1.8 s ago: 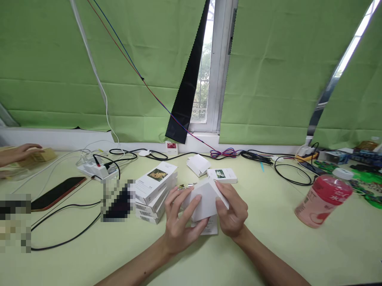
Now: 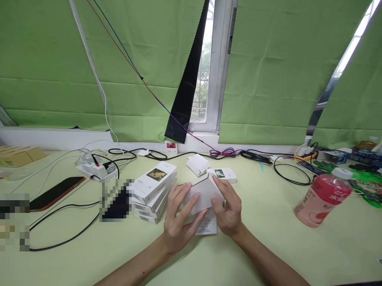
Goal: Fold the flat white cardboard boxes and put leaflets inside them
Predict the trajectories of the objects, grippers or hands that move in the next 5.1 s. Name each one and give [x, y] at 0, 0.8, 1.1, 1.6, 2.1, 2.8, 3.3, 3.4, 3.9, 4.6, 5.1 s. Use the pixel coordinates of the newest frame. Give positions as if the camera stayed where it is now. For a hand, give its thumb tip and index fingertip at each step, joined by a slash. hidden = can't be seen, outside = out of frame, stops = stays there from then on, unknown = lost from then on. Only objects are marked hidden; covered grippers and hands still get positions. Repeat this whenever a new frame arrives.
left hand: [201, 206]/[201, 196] [202, 207]/[200, 197] [202, 207]/[199, 195] [202, 207]/[200, 194] [203, 207]/[200, 195] [205, 206]/[189, 184] [201, 205]/[189, 182] [200, 204]/[190, 183] stops
right hand: [214, 197]/[214, 176] [211, 197]/[212, 175] [213, 196]/[213, 175] [219, 193]/[215, 176] [219, 193]/[216, 177] [221, 191]/[218, 176] [220, 193]/[217, 178] [219, 194]/[217, 178] [219, 193]/[215, 179] [216, 192]/[211, 178] [215, 191]/[210, 176]

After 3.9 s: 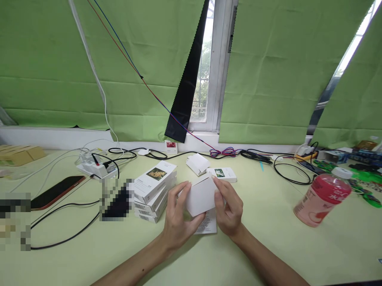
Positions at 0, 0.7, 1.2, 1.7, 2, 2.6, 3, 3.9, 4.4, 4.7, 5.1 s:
right hand: [218, 192]/[214, 178] [216, 191]/[210, 177] [215, 190]/[210, 175] [215, 190]/[210, 175] [215, 190]/[210, 175] [216, 190]/[212, 174] [214, 190]/[215, 173] [197, 202]/[204, 177] [198, 199]/[205, 177] [206, 191]/[213, 174] [207, 189]/[212, 173]

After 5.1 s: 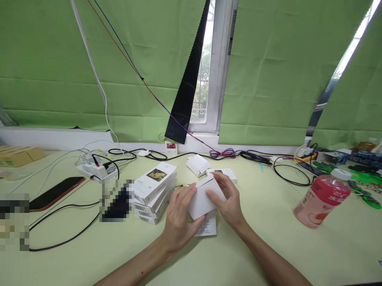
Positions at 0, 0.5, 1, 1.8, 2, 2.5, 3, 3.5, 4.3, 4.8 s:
left hand: [199, 207]/[198, 188] [200, 209]/[205, 192] [201, 212]/[207, 193] [193, 200]/[193, 191] [191, 197]/[190, 191] [191, 198]/[193, 192] [189, 198]/[193, 192] [189, 196]/[195, 192] [194, 196]/[197, 193] [193, 194]/[193, 190]
right hand: [207, 190]/[212, 174] [208, 190]/[206, 185] [208, 191]/[206, 189] stops

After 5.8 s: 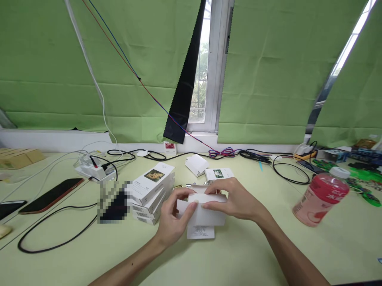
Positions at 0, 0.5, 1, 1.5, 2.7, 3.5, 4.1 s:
plain white cardboard insert: [202, 211] [206, 218] [209, 207] [218, 171] [211, 176] [209, 178] [207, 181]
white box with printed text: [201, 231] [201, 231] [201, 231] [202, 215] [206, 220] [205, 222] [203, 223]
left hand: [193, 201]/[192, 195] [198, 207]/[198, 200] [181, 192]/[188, 195] [196, 196]/[195, 195] [203, 208]/[203, 199] [204, 211]/[203, 206] [205, 212]/[192, 205]
right hand: [203, 205]/[206, 202] [199, 214]/[211, 215] [210, 199]/[213, 200] [225, 166]/[221, 167] [223, 171]/[216, 173] [220, 174]/[215, 176] [217, 177]/[213, 178]

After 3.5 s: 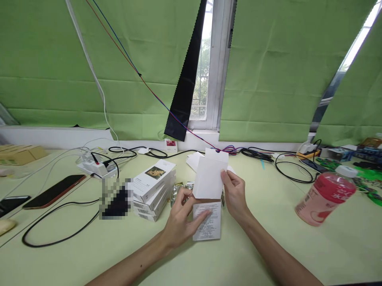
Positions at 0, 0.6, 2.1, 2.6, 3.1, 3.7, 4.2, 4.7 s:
plain white cardboard insert: [210, 176] [208, 178] [206, 182] [206, 182] [206, 183] [203, 184] [202, 185] [201, 189]
left hand: [204, 209]/[204, 203] [206, 209]/[193, 202] [206, 208]/[193, 200] [205, 206]/[193, 199] [205, 206]/[192, 198] [205, 204]/[189, 190] [204, 204]/[186, 186] [203, 204]/[184, 187]
right hand: [222, 171]/[216, 174] [218, 174]/[215, 176] [215, 178]/[212, 179] [215, 178]/[212, 179] [214, 178]/[212, 180] [212, 180]/[211, 182] [212, 182]/[210, 182] [211, 186]/[209, 183]

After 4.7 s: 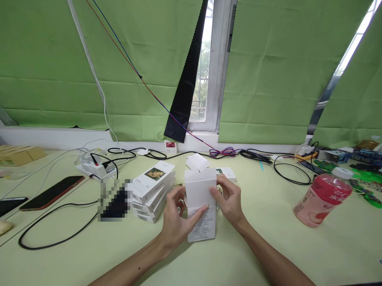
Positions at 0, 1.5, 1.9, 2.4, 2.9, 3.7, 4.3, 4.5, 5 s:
plain white cardboard insert: [201, 190] [205, 193] stops
right hand: [211, 187]/[208, 184] [217, 185]/[215, 175] [216, 185]/[213, 181] [221, 186]/[214, 181] [220, 186]/[215, 183] [222, 187]/[219, 187] stops

